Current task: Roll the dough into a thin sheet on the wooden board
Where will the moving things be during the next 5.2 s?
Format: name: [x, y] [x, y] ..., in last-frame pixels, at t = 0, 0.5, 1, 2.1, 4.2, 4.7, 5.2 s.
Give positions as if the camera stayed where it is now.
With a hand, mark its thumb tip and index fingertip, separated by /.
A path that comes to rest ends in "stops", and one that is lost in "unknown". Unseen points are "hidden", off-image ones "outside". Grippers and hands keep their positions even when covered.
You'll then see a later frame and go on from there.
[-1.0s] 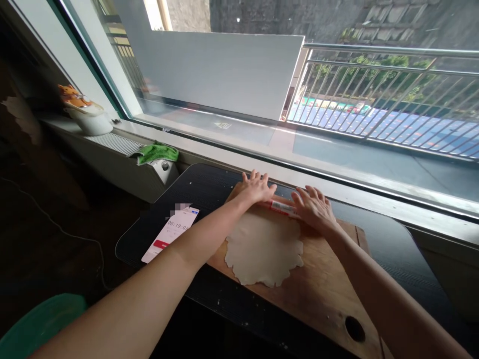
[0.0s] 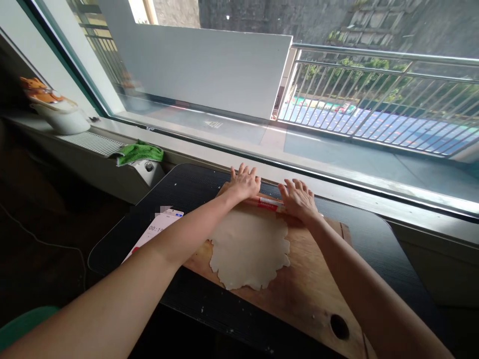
wooden rolling pin with red label: [269, 203] [269, 202] [269, 203] [270, 223] [311, 227] [264, 231] [269, 216]
left hand: [259, 178]/[257, 170] [260, 176]/[258, 170] [260, 180]/[258, 173] [254, 217]/[254, 199] unknown

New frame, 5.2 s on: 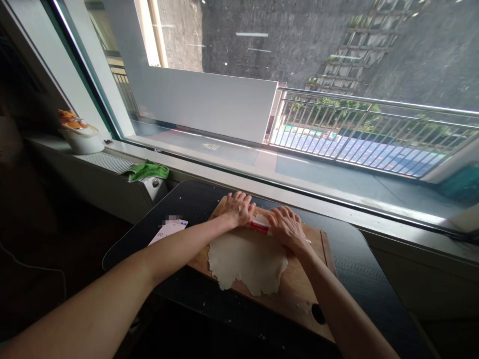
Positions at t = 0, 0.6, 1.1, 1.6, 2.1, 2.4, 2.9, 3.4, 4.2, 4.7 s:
wooden rolling pin with red label: [261, 226] [264, 221] [266, 221] [263, 219] [262, 216] [263, 218] [263, 234] [239, 231] [241, 232] [243, 227]
left hand: [255, 205]/[252, 201] [254, 198]/[253, 192] [254, 195]/[253, 192] [253, 197]/[252, 191] [252, 193]/[250, 187] [252, 194]/[250, 188] [247, 226]/[249, 217] [218, 234]/[220, 229] [234, 228]/[236, 212] [237, 233]/[241, 216]
right hand: [271, 215]/[271, 211] [272, 203]/[275, 198] [274, 201]/[277, 197] [273, 202]/[277, 198] [270, 200]/[273, 198] [269, 201]/[272, 198] [276, 226]/[273, 222] [261, 217]/[258, 218] [246, 211]/[248, 202] [249, 210]/[250, 206]

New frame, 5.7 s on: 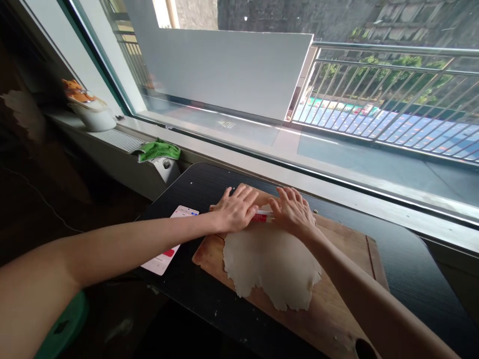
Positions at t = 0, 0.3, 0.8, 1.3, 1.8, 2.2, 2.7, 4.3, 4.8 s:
wooden rolling pin with red label: [262, 215] [263, 200] [265, 201] [266, 198] [267, 206] [269, 196] [283, 232] [358, 237] [356, 235]
left hand: [257, 203]/[259, 191] [252, 178]/[249, 173] [254, 181]/[252, 172] [255, 178]/[253, 171] [259, 186]/[257, 176] [261, 176]/[256, 167] [252, 221]/[259, 203] unknown
right hand: [271, 195]/[276, 185] [277, 175]/[282, 170] [280, 180]/[283, 173] [280, 177]/[283, 172] [276, 184]/[279, 178] [280, 176]/[286, 170] [311, 252]/[304, 237] [370, 264]/[371, 256] [366, 263]/[371, 253]

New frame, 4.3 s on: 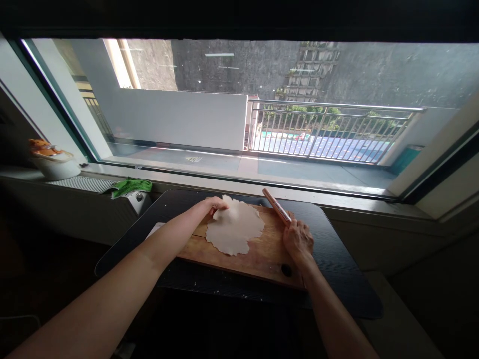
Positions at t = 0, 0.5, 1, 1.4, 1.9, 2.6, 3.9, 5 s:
wooden rolling pin with red label: [281, 212] [281, 212] [279, 212] [241, 226] [237, 222] [234, 220] [234, 221] [238, 219]
right hand: [289, 225]/[291, 222] [287, 226]/[291, 220] [288, 225]/[291, 217] [258, 231]/[253, 229] [250, 212]/[250, 212] [237, 213]/[241, 206] [242, 213]/[242, 206] [248, 203]/[250, 196]

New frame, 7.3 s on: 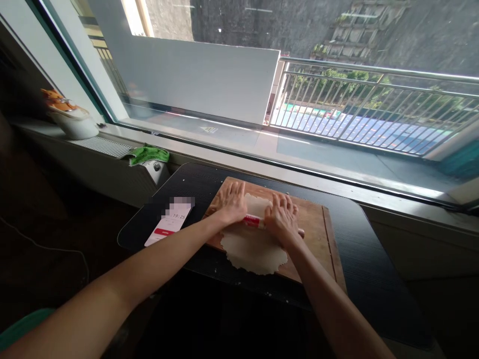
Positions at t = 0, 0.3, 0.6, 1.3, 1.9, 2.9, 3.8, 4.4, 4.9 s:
wooden rolling pin with red label: [257, 222] [257, 213] [255, 228] [257, 213] [257, 210] [257, 208] [256, 206] [257, 214] [256, 215]
left hand: [242, 199]/[244, 183] [246, 186]/[247, 169] [241, 203]/[246, 185] [245, 189]/[249, 172] [247, 188]/[250, 171] [247, 187]/[250, 175] [249, 183]/[251, 171] [249, 194]/[251, 180] [249, 196]/[252, 183]
right hand: [269, 206]/[272, 194] [270, 195]/[274, 184] [266, 214]/[266, 200] [269, 194]/[268, 186] [269, 192]/[270, 184] [268, 192]/[270, 185] [269, 184]/[274, 178] [265, 196]/[267, 190] [265, 198]/[265, 192]

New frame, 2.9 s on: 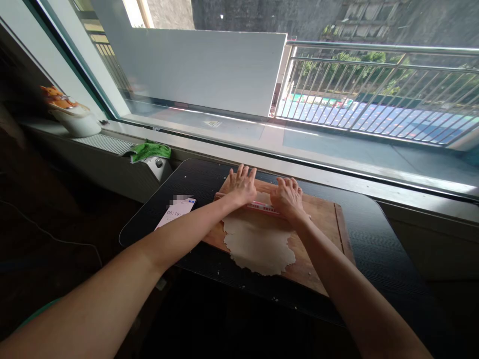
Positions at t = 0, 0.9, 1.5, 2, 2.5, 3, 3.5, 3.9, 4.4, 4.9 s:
wooden rolling pin with red label: [263, 206] [261, 204] [262, 212] [261, 214] [261, 218] [260, 216] [262, 217] [265, 201] [264, 197] [265, 197]
left hand: [251, 184]/[255, 171] [253, 180]/[255, 167] [253, 191]/[256, 177] [253, 193]/[256, 180] [252, 197]/[257, 184] [252, 193]/[257, 177] [253, 192]/[258, 176] [255, 186]/[260, 173] [256, 178]/[251, 168] [257, 177]/[255, 167]
right hand: [274, 190]/[276, 182] [275, 181]/[280, 174] [271, 194]/[273, 187] [270, 196]/[271, 189] [270, 202]/[269, 192] [271, 199]/[271, 190] [272, 198]/[272, 189] [281, 180]/[283, 176] [273, 184]/[275, 178] [272, 182]/[274, 176]

